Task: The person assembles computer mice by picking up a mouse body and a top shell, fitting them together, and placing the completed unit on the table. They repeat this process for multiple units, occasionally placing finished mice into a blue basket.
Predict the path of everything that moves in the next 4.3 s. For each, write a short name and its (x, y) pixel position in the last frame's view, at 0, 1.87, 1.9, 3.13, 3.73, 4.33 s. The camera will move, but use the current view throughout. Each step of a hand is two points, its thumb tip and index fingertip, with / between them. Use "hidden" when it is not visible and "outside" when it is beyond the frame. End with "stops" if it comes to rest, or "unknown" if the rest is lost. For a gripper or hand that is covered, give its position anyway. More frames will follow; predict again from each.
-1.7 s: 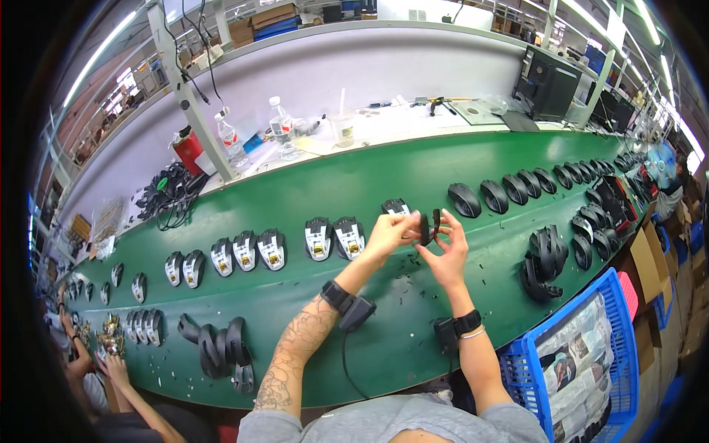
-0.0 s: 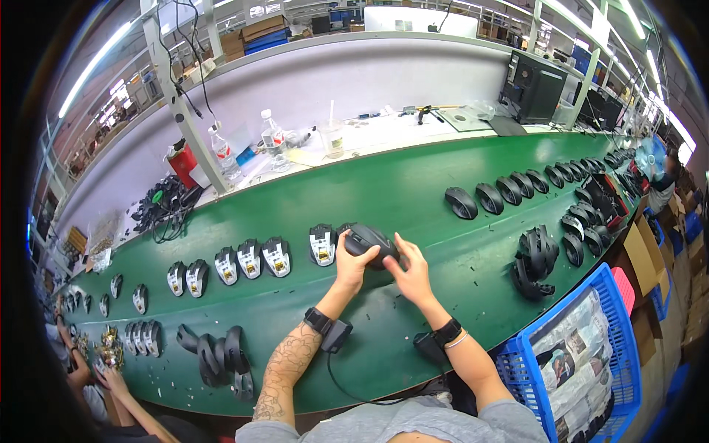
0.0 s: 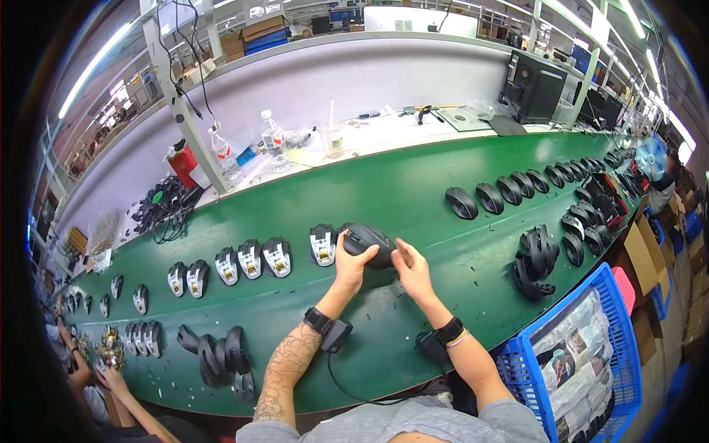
black mouse top shell: (369, 243) (383, 244) (384, 244) (410, 207) stops
black and silver mouse body: (367, 250) (382, 252) (382, 251) hidden hidden hidden
black mouse top shell: hidden hidden hidden hidden (519, 268) (425, 260)
left hand: (377, 248)/(357, 231) (383, 250)/(388, 266) (383, 250)/(388, 265) (294, 324)/(328, 328) (411, 327)/(418, 312) (408, 245)/(414, 252)
right hand: (390, 256)/(390, 244) (396, 252)/(401, 250) (396, 251)/(402, 249) (505, 256)/(517, 241) (525, 277)/(524, 268) (433, 262)/(432, 242)

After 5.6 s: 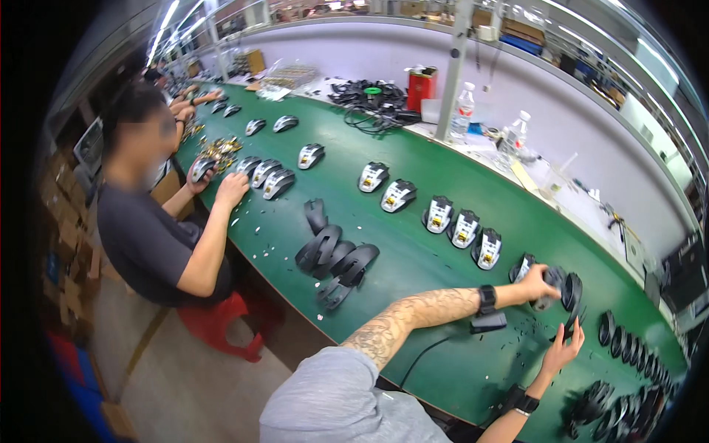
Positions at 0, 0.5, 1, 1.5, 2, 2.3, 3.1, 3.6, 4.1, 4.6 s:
black mouse top shell: (573, 322) (585, 311) (565, 301) (565, 300) (561, 294) (559, 297) (557, 302) (574, 304) (583, 311) (585, 304)
black and silver mouse body: (549, 286) (530, 294) (525, 300) (526, 299) (520, 292) (519, 294) (520, 302) (538, 302) hidden hidden
left hand: (557, 296)/(555, 272) (530, 284)/(535, 283) (525, 274)/(534, 283) (528, 313)/(530, 282) (527, 297)/(528, 278) (526, 297)/(528, 283) (522, 270)/(528, 294) (535, 300)/(523, 314) (537, 292)/(546, 274) (537, 295)/(546, 271)
right hand: (564, 326)/(578, 317) (543, 319)/(569, 311) (520, 313)/(545, 305) (515, 315)/(539, 305) (535, 315)/(523, 310) (535, 316)/(523, 315) (527, 312)/(528, 310) (539, 312)/(549, 314) (547, 315)/(563, 313) (592, 400)/(600, 400)

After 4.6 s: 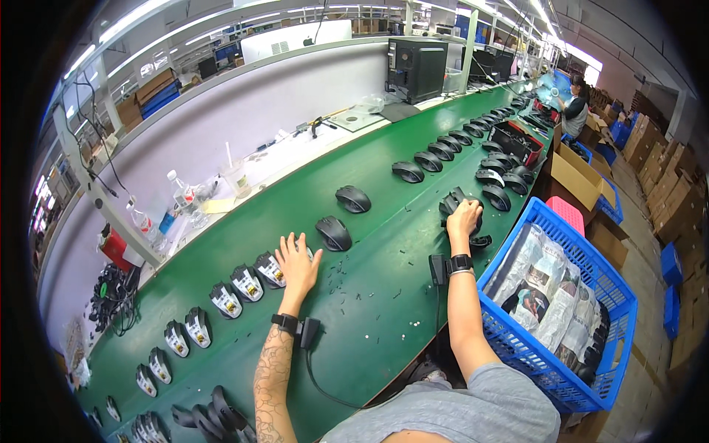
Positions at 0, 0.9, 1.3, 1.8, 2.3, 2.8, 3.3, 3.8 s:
black mouse top shell: (455, 205) (317, 251) (333, 244) (335, 243) (306, 262) (289, 265) (292, 268) (304, 270)
black and silver mouse body: (296, 248) (296, 248) (296, 248) (301, 254) (301, 272) (286, 274) (288, 278) (301, 282)
left hand: (319, 253)/(300, 235) (308, 237)/(316, 247) (310, 249)/(283, 238) (306, 250)/(291, 238) (291, 257)/(296, 251) (301, 268)/(276, 255) (290, 267)/(286, 258) (285, 264)/(301, 263)
right hand: (460, 213)/(466, 203) (323, 268)/(320, 232) (337, 254)/(333, 231) (335, 255)/(336, 233) (311, 278)/(320, 251) (315, 266)/(314, 255) (324, 264)/(319, 271) (330, 255)/(325, 267)

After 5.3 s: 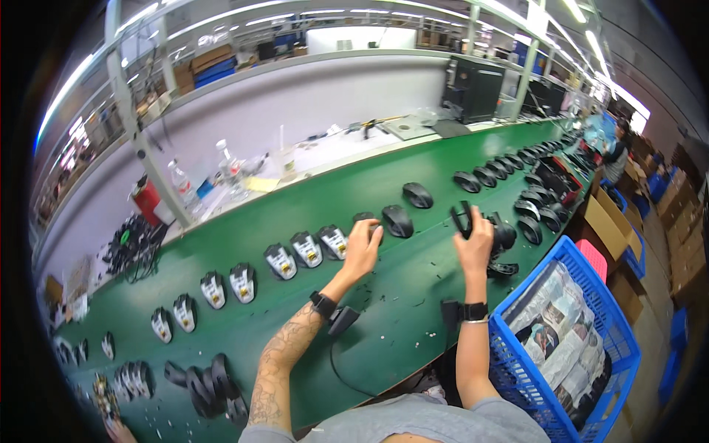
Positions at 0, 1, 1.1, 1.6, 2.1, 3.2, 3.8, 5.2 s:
black mouse top shell: (462, 219) (382, 241) (384, 241) (351, 252) (337, 250) (339, 257) (360, 239) (356, 232)
black and silver mouse body: (333, 241) (347, 238) (345, 235) (346, 260) (336, 258) (340, 267) (355, 248) hidden
left hand: (380, 229)/(376, 223) (354, 234)/(332, 216) (359, 235)/(341, 217) (329, 236)/(344, 238) (353, 262)/(331, 241) (320, 247)/(339, 248) (350, 229)/(345, 230) (386, 248)/(388, 249)
right hand: (463, 232)/(477, 208) (382, 253)/(384, 230) (381, 255)/(383, 233) (355, 271)/(366, 244) (351, 273)/(354, 247) (368, 254)/(361, 265) (403, 243)/(408, 245) (399, 241)/(400, 243)

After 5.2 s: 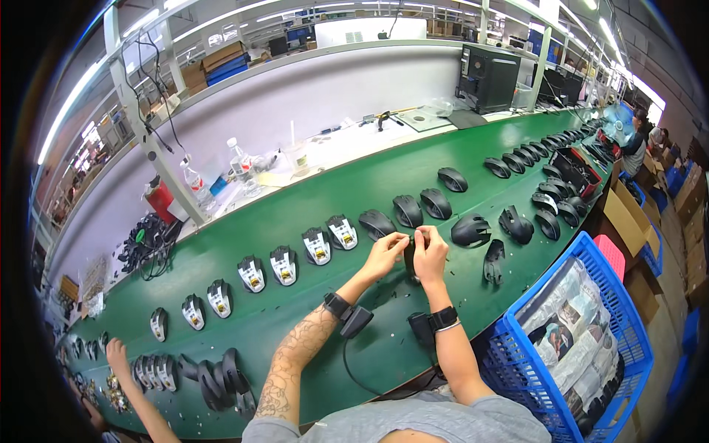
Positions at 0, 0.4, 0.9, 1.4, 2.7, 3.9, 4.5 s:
black mouse top shell: (412, 255) (391, 268) (364, 255) (368, 257) (366, 247) (355, 245) (365, 247)
black and silver mouse body: (342, 231) (342, 231) (342, 231) (342, 231) (359, 254) (346, 250) (357, 255)
black mouse top shell: (414, 269) (449, 252) stops
left hand: (406, 240)/(408, 240) (377, 243)/(380, 248) (352, 234)/(353, 253) (361, 232)/(359, 253) (348, 228)/(357, 228) (361, 248)/(351, 233) (344, 240)/(358, 241)
right hand: (419, 232)/(420, 234) (417, 236)/(427, 226) (367, 271)/(370, 235) (369, 271)/(371, 237) (369, 263)/(381, 239) (387, 247)/(379, 255) (373, 256)/(380, 243)

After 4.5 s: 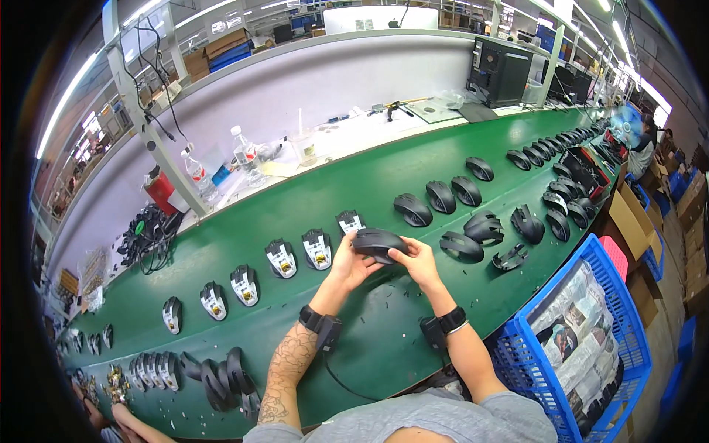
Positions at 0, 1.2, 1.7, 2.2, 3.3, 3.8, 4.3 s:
black mouse top shell: (380, 243) (393, 215) stops
black mouse top shell: (462, 246) (462, 246) (450, 240) (444, 241) (381, 235) (395, 234) (400, 233)
right hand: (387, 252)/(394, 238) (408, 244)/(419, 222) (447, 245)/(454, 222) (448, 246)/(448, 231) (389, 246)/(394, 228) (392, 244)/(398, 228) (394, 243)/(400, 228)

